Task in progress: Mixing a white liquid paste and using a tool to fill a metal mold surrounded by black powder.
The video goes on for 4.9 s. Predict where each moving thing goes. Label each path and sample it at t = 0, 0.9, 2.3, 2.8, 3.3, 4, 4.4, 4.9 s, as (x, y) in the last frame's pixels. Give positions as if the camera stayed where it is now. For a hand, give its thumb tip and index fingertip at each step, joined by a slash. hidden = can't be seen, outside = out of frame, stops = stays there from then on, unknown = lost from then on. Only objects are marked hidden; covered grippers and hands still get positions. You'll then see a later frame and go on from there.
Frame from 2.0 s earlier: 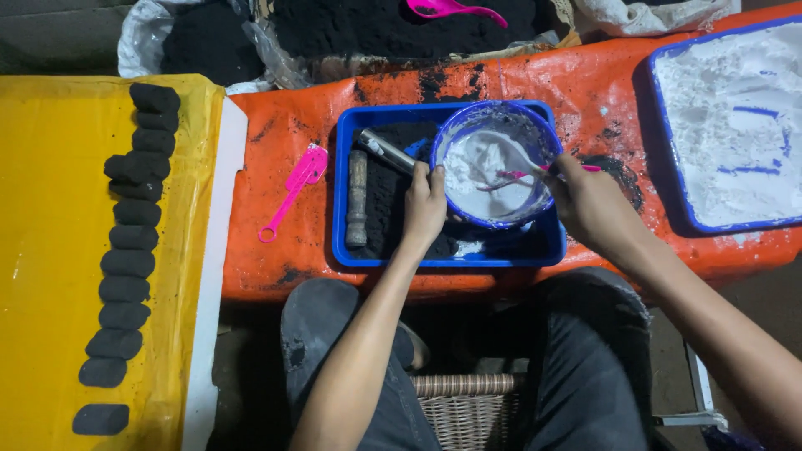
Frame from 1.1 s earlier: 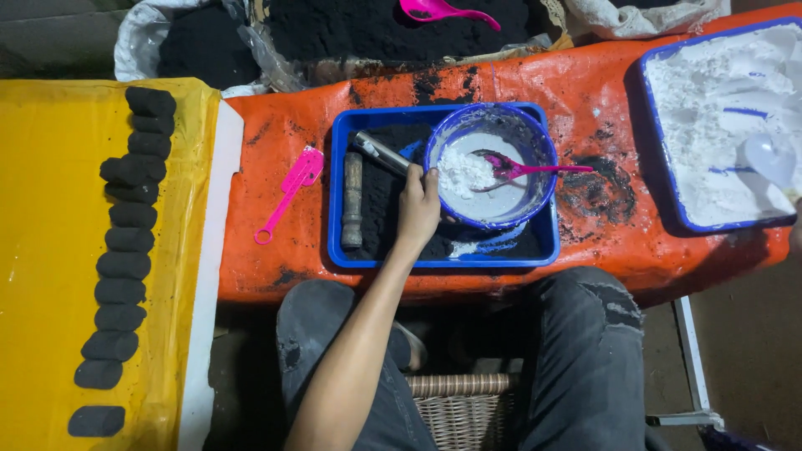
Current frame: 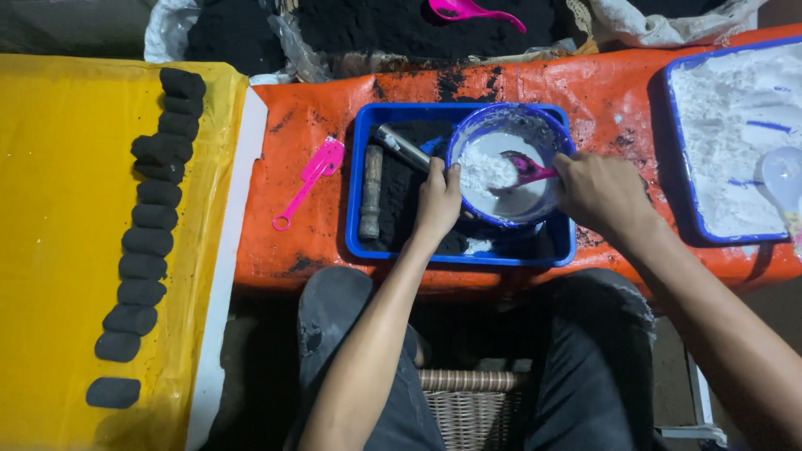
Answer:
paste-coated pink mixing spoon: (544, 173) (519, 204) (545, 210) (528, 199) (519, 139) (561, 197) (554, 204) (535, 205)
right hand: (561, 183)/(568, 178) (546, 217)/(533, 207) (573, 208)/(573, 214) (550, 215)/(540, 203) (541, 153)/(533, 152) (566, 193)/(599, 214) (563, 214)/(558, 214) (541, 216)/(538, 216)

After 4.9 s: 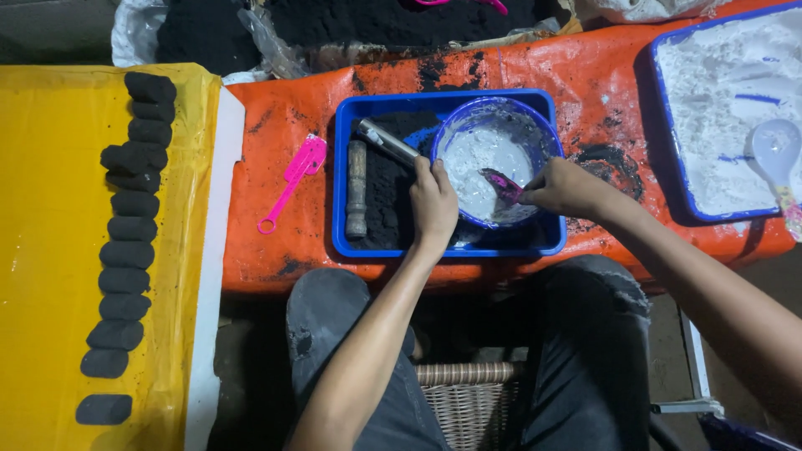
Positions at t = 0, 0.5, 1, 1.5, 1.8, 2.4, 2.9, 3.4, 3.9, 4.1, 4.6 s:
paste-coated pink mixing spoon: (519, 193) (498, 190) (496, 184) (494, 169) (550, 150) (567, 127) (555, 121) (544, 127) (549, 143) (560, 140) (532, 129)
right hand: (525, 204)/(523, 204) (509, 195)/(510, 200) (498, 180)/(498, 192) (502, 169)/(503, 185) (550, 155)/(569, 174) (589, 134)/(599, 141) (566, 132)/(585, 136) (552, 132)/(567, 140) (564, 156)/(570, 150) (579, 153)/(576, 138) (549, 131)/(564, 160)

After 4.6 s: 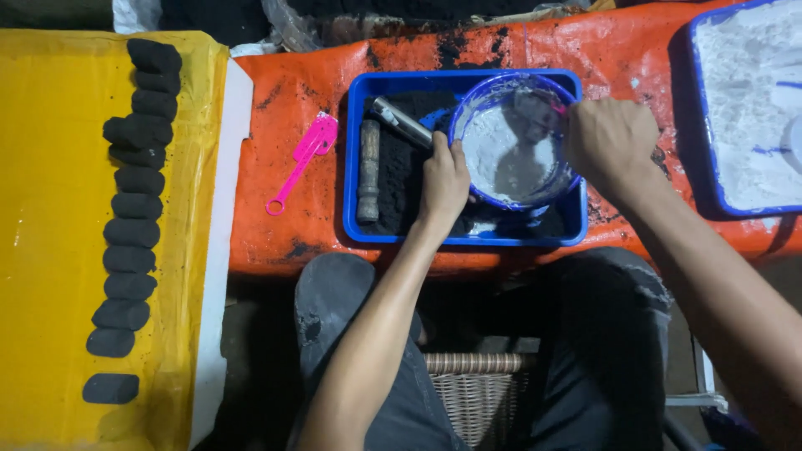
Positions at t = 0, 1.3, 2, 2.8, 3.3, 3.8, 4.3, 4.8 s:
paste-coated pink mixing spoon: (560, 110) (520, 175) (559, 104) (550, 187) (564, 110) (554, 148) (536, 187) (532, 203)
right hand: (578, 114)/(593, 145) (542, 196)/(533, 181) (589, 109)/(588, 104) (580, 223)/(568, 184) (599, 125)/(598, 124) (569, 162)/(558, 149) (556, 205)/(545, 191) (551, 218)/(539, 207)

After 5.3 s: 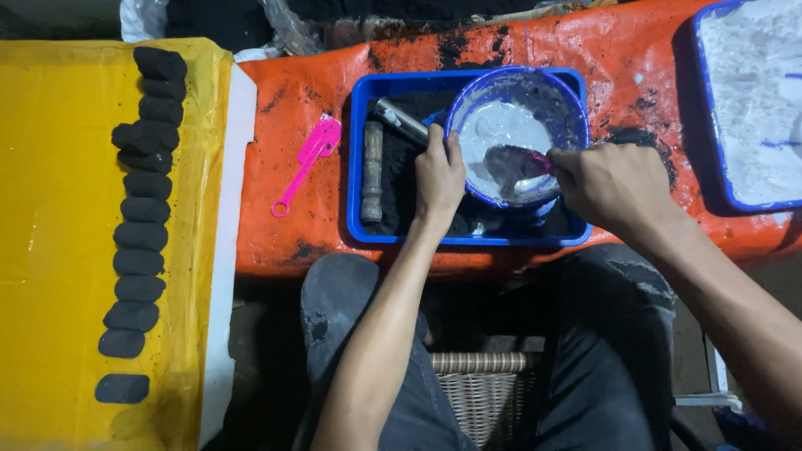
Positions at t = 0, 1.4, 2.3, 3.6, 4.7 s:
paste-coated pink mixing spoon: (543, 163) (510, 140) (545, 194) (578, 145) (540, 180)
right hand: (553, 165)/(556, 158) (527, 155)/(522, 153) (571, 211)/(557, 180) (608, 147)/(597, 148) (545, 191)/(539, 195)

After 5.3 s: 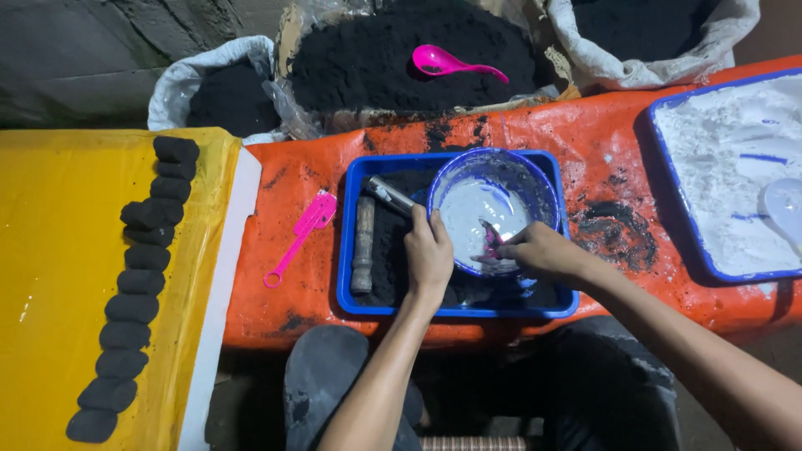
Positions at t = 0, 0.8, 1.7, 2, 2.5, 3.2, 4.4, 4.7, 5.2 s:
paste-coated pink mixing spoon: (496, 246) (485, 210) (535, 174) (526, 185) (495, 198) (494, 252) (508, 183) (526, 199) (555, 251)
left hand: (436, 213)/(435, 217) (433, 214)/(431, 213) (435, 212)/(434, 218) (435, 215)/(433, 220) (434, 215)/(433, 220) (432, 215)/(431, 221) (447, 215)/(441, 224) (445, 219)/(442, 224) (448, 223)/(449, 231)
right hand: (505, 256)/(504, 257) (501, 227)/(490, 217) (555, 189)/(551, 180) (536, 201)/(537, 192) (504, 210)/(500, 207) (520, 269)/(503, 256) (546, 191)/(517, 166) (568, 223)/(540, 193) (563, 263)/(558, 260)

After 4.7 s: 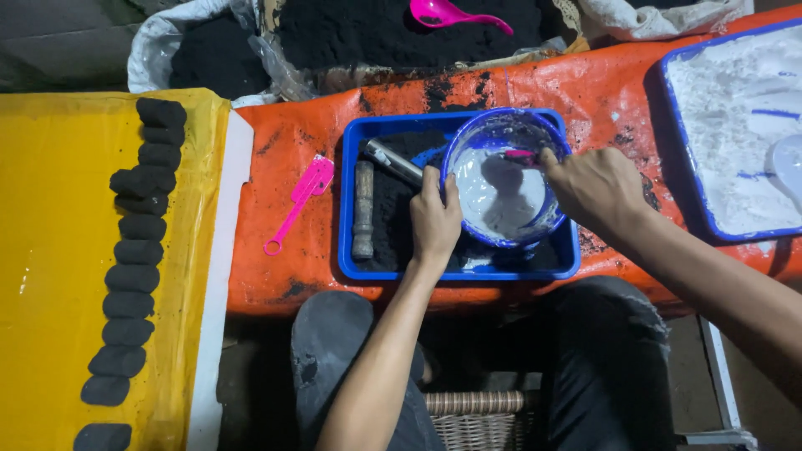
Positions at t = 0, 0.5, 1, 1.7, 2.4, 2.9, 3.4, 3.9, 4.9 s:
paste-coated pink mixing spoon: (534, 158) (562, 212) (529, 214) (499, 191) (527, 165) (541, 139) (519, 141) (499, 184) (516, 119)
left hand: (450, 181)/(448, 186) (453, 184)/(454, 193) (450, 181)/(450, 189) (446, 178)/(445, 182) (442, 177)/(438, 183) (466, 198)/(451, 190) (467, 197)/(453, 177) (448, 189)/(439, 177) (446, 184)/(442, 163)
right hand: (577, 183)/(549, 152) (570, 223)/(564, 220) (526, 227)/(525, 224) (496, 199)/(502, 197) (567, 189)/(542, 164) (566, 167)/(552, 147) (523, 157)/(522, 158) (511, 195)/(508, 195) (569, 138)/(531, 108)

